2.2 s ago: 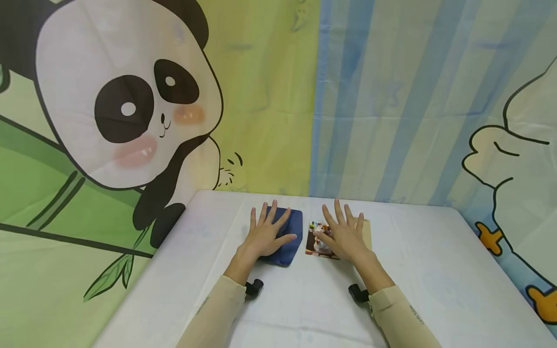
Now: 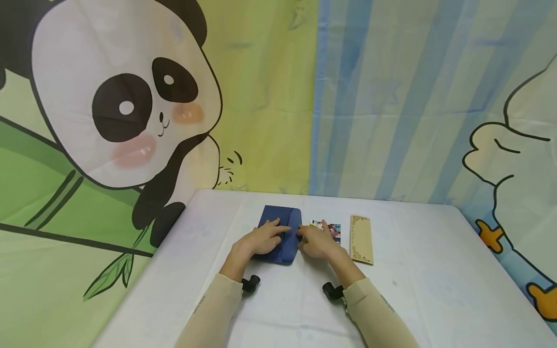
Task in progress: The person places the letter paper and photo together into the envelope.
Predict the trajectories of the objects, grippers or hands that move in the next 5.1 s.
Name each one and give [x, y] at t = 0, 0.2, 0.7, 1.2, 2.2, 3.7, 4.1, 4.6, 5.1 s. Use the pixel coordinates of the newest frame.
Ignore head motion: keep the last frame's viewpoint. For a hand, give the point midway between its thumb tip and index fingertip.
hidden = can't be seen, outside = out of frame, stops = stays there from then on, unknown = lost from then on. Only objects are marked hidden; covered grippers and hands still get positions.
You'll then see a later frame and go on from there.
left hand: [283, 233] [282, 235] [281, 242] stops
right hand: [296, 241] [295, 241] [294, 242] [294, 241] [293, 242] [315, 228] [327, 232] stops

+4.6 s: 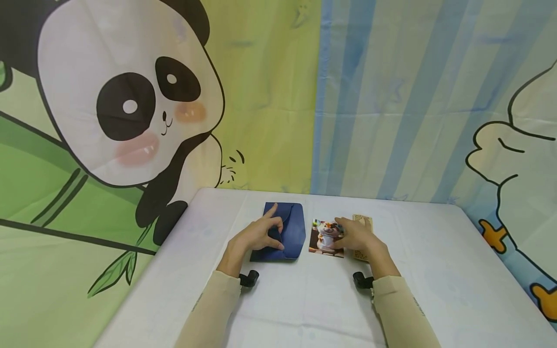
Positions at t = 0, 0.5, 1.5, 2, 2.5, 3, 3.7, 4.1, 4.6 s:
hamster photo: [326, 238] [326, 237] [326, 237] [322, 226] [320, 218] [314, 222] [311, 224] [304, 228] [297, 230]
right hand: [331, 232] [332, 234] [332, 228] [330, 218] [330, 214] [323, 218] [319, 219] [310, 224] [301, 225]

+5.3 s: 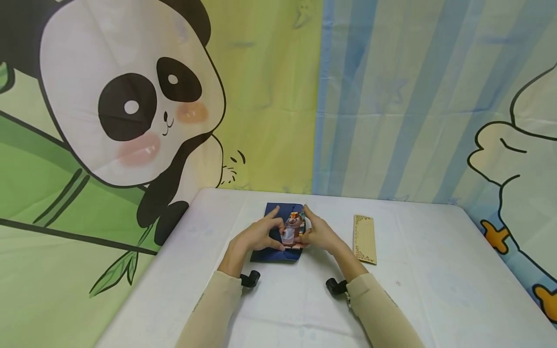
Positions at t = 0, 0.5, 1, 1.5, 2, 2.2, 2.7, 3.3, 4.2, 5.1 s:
right hand: [299, 222] [295, 224] [290, 226] [287, 225] [286, 226] [285, 227] [286, 227] [294, 225] [304, 223] unknown

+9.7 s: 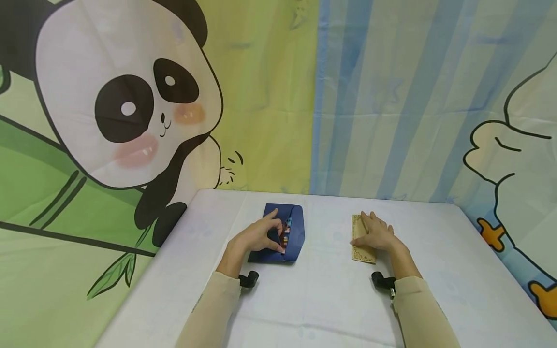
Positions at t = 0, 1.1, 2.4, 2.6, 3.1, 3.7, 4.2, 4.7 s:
folded beige letter paper: [363, 239] [364, 236] [346, 222] [349, 222] [343, 219] [324, 218] [312, 221] [306, 223]
right hand: [356, 227] [360, 222] [352, 216] [353, 216] [348, 215] [328, 214] [316, 218] [309, 220]

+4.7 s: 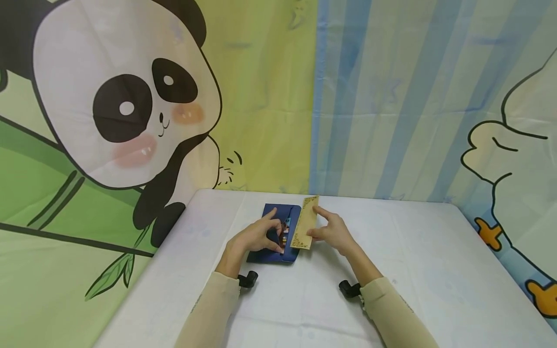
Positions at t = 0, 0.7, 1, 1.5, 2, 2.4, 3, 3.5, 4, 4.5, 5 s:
folded beige letter paper: [305, 223] [298, 226] [295, 228] [292, 232] [293, 232] [292, 235] [290, 234] [288, 235] stops
right hand: [308, 220] [301, 223] [299, 225] [294, 229] [295, 230] [294, 232] [291, 232] [288, 231] [286, 232] stops

